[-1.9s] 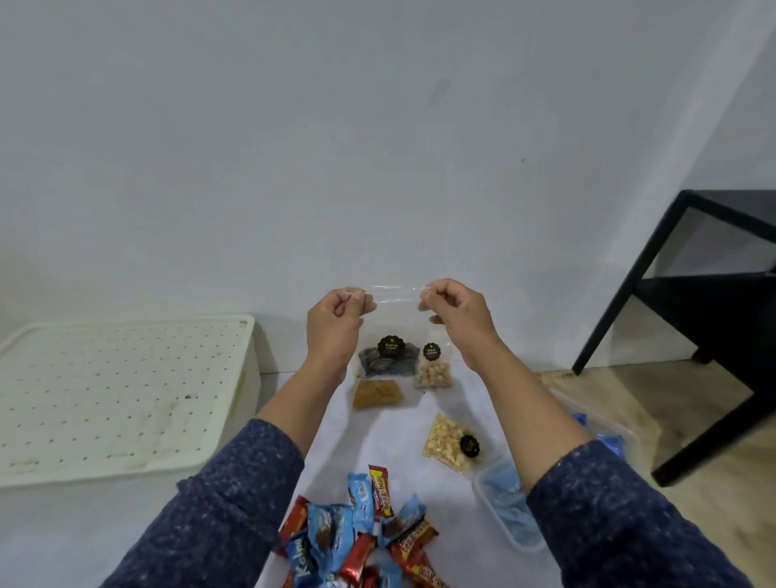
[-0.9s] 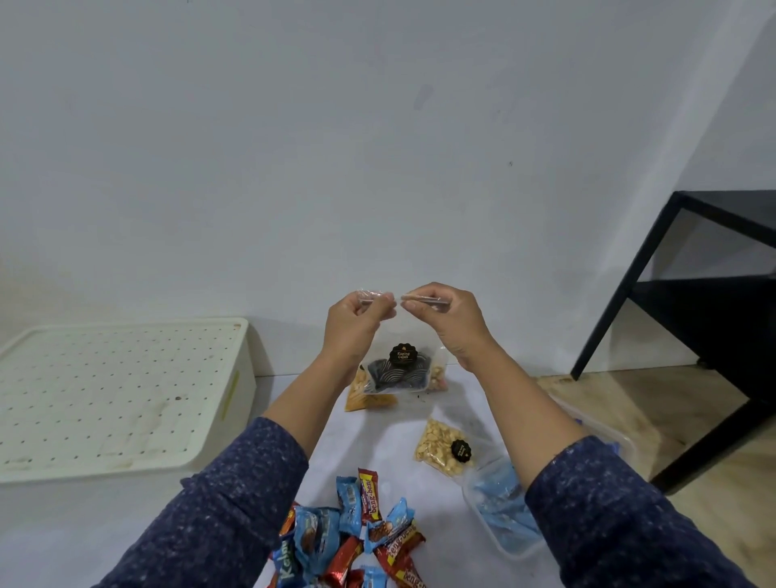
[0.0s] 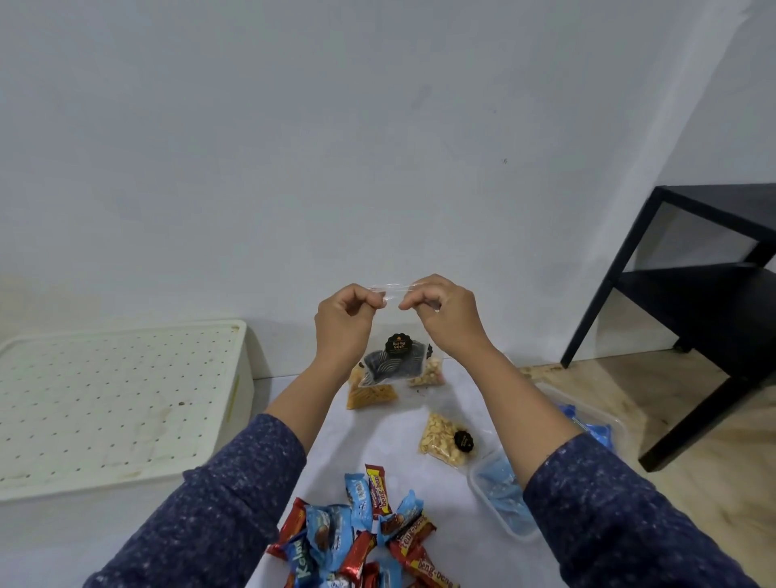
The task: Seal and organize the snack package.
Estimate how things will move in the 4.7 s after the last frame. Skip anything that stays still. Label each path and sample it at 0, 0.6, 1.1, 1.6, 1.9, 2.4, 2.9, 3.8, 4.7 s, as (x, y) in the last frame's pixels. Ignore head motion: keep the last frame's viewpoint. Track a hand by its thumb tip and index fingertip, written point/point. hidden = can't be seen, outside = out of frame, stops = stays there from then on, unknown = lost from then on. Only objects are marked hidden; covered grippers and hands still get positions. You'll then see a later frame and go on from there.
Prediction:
clear bag of dark cookies: (394, 350) (383, 391) (380, 393) (380, 390) (379, 397) stops
clear bag of yellow crackers: (449, 439) (449, 439) (449, 439) (449, 439) (449, 439) (449, 439) (455, 431) (438, 396) (409, 349)
left hand: (371, 304)/(383, 305) (362, 377)/(372, 359) (365, 381)/(370, 364) (365, 361)/(356, 348) (374, 360)/(366, 354) (431, 429)/(426, 412) (457, 468)/(449, 426) (419, 363)/(420, 367) (378, 305)/(389, 309)
right hand: (416, 302)/(402, 305) (393, 356)/(382, 340) (389, 359)/(378, 352) (401, 356)/(393, 341) (424, 375)/(432, 370) (473, 427)/(488, 417) (479, 429)/(496, 429) (452, 360)/(451, 358) (422, 306)/(424, 307)

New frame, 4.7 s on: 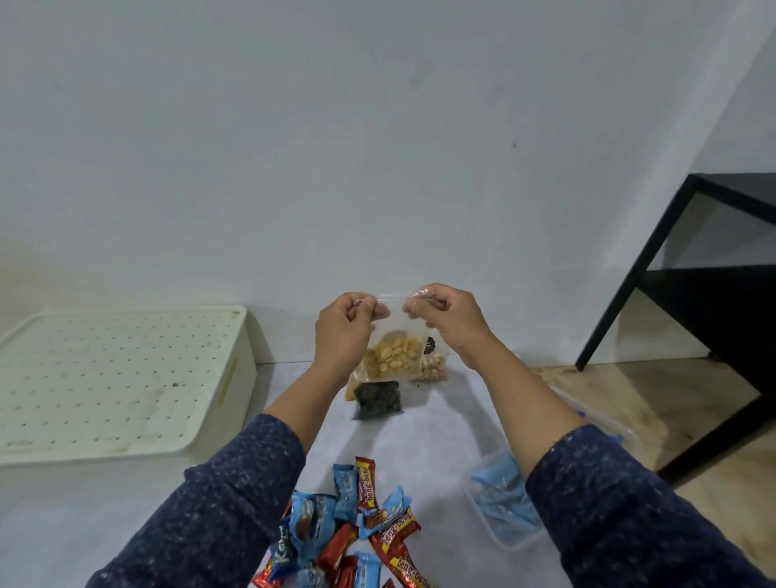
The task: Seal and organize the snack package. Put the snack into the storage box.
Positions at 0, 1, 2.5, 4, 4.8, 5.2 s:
clear bag of yellow crackers: (394, 344) (397, 361) (430, 386) (426, 381) stops
left hand: (365, 297)/(375, 301) (381, 302)/(383, 316) (404, 364)/(417, 355) (313, 347)/(284, 334) (115, 426)/(57, 427) (111, 413)/(57, 424)
right hand: (410, 300)/(410, 301) (393, 319)/(393, 317) (448, 368)/(434, 362) (389, 360)/(412, 359) (193, 394)/(211, 357) (187, 381)/(209, 349)

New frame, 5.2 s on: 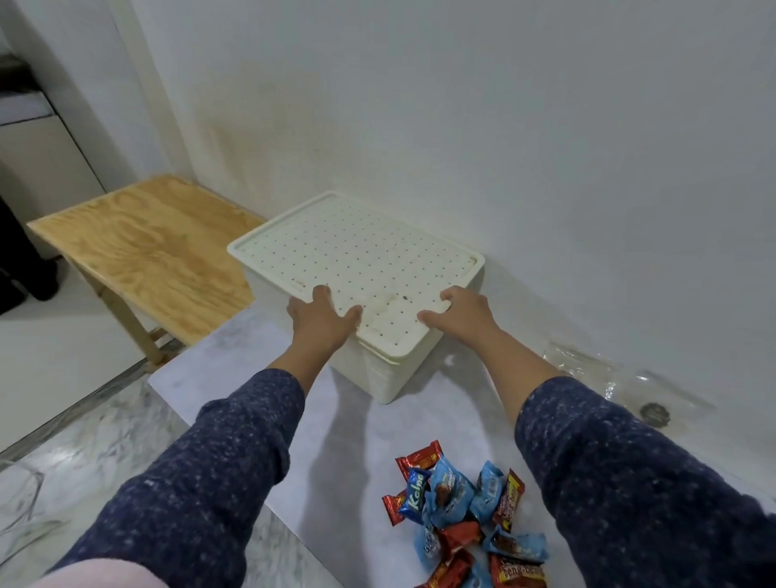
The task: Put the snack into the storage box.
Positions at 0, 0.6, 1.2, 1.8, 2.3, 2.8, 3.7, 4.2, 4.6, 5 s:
white perforated box lid: (356, 267) (350, 250) (234, 207) (186, 229) (221, 273) (223, 280) (243, 272) stops
left hand: (359, 303)/(323, 288) (349, 284)/(313, 262) (146, 242)/(121, 222) (86, 238)/(69, 229) (159, 275)/(145, 266) (140, 286)/(134, 280) (149, 184)/(148, 173) (290, 263)/(302, 235) (461, 397)/(464, 348) (542, 382)/(525, 350)
right hand: (420, 311)/(443, 291) (394, 298)/(413, 275) (197, 255)/(239, 229) (129, 244)/(168, 226) (188, 279)/(214, 265) (195, 295)/(221, 287) (182, 215)/(185, 223) (331, 320)/(361, 338) (527, 483)/(585, 512) (598, 471)/(645, 485)

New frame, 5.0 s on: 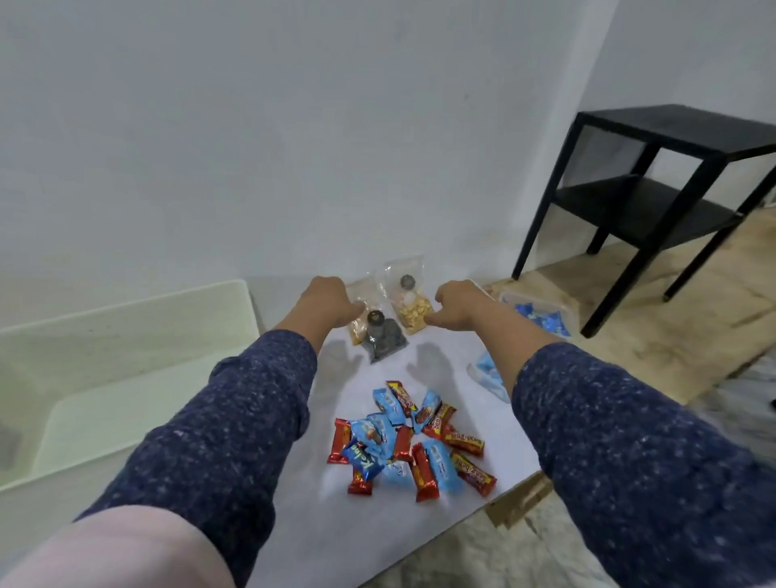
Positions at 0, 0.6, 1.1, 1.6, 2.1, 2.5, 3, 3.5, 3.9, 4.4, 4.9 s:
clear bag of dark cookies: (381, 330) (381, 330) (387, 330) (389, 328) (370, 296) (288, 286) (173, 307) (132, 356) (160, 369) (172, 371) (164, 368)
clear bag of yellow crackers: (413, 308) (413, 308) (420, 307) (420, 311) (412, 280) (348, 262) (241, 266) (190, 321) (201, 345) (216, 350) (220, 348)
left hand: (364, 302)/(336, 297) (388, 313)/(362, 312) (378, 309)/(368, 307) (385, 308)/(379, 297) (367, 281)/(368, 268) (284, 254)/(278, 243) (158, 269)/(153, 258) (116, 325)/(113, 314) (152, 340)/(152, 332) (158, 342)/(159, 333) (143, 322)/(146, 309)
right hand: (425, 314)/(441, 303) (428, 309)/(428, 299) (421, 299)/(415, 292) (423, 300)/(412, 287) (414, 275)/(409, 263) (350, 250)/(346, 233) (241, 251)/(233, 233) (189, 308)/(180, 294) (201, 333)/(192, 323) (224, 335)/(207, 329) (216, 304)/(211, 289)

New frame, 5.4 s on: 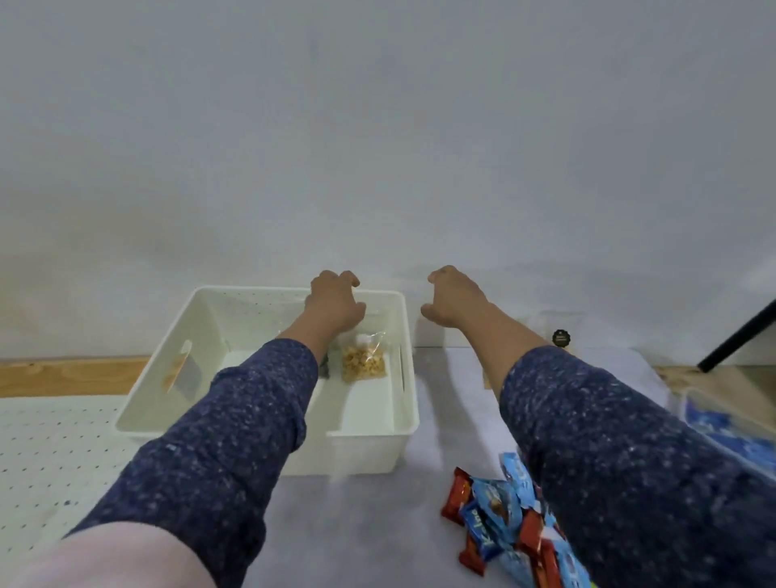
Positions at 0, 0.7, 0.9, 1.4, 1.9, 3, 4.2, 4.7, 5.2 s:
clear bag of orange snack sticks: (506, 358) (506, 358) (506, 358) (506, 358) (507, 364) (433, 300) (319, 382) (324, 383) (326, 381)
clear bag of pastel candies: (560, 338) (560, 338) (560, 338) (560, 338) (554, 353) (509, 299) (359, 372) (363, 376) (365, 375)
left hand: (363, 299)/(353, 276) (495, 299)/(480, 273) (511, 324)/(498, 302) (518, 348)/(499, 337) (513, 344)/(514, 335) (444, 289)/(450, 266) (312, 353)/(316, 342) (307, 352)/(315, 335) (309, 305)/(305, 286)
right hand: (427, 303)/(433, 276) (553, 311)/(563, 292) (575, 335)/(583, 320) (572, 347)/(571, 337) (561, 346)/(559, 336) (529, 280)/(521, 262) (366, 356)/(353, 342) (376, 352)/(357, 344) (369, 315)/(377, 294)

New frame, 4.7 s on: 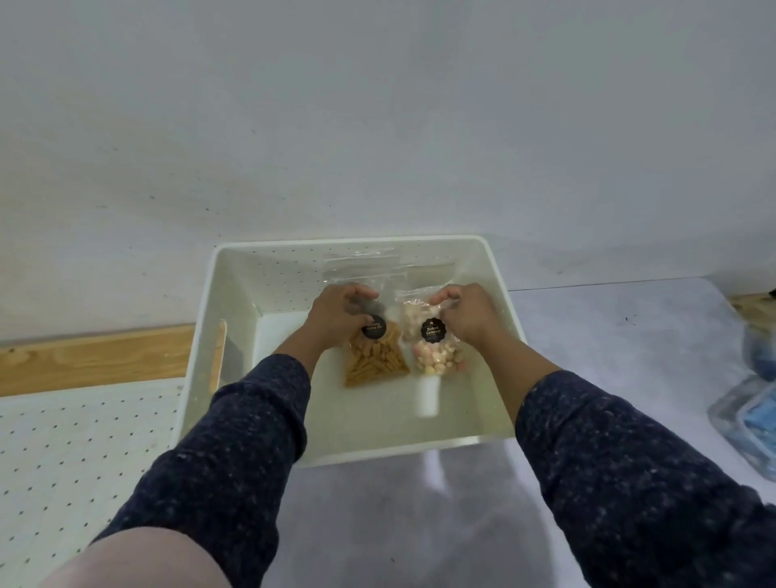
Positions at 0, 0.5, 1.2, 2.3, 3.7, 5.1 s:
clear container of dark blue packets: (763, 349) (763, 349) (763, 349) (763, 349) outside (740, 323)
clear container of light blue packets: (752, 423) (752, 423) (752, 423) (752, 423) (752, 423) (753, 387)
left hand: (369, 320)/(375, 298) (374, 266)/(362, 238) (509, 245)/(463, 237) outside outside outside
right hand: (454, 314)/(430, 306) (454, 275)/(456, 244) (582, 234)/(578, 214) outside outside outside

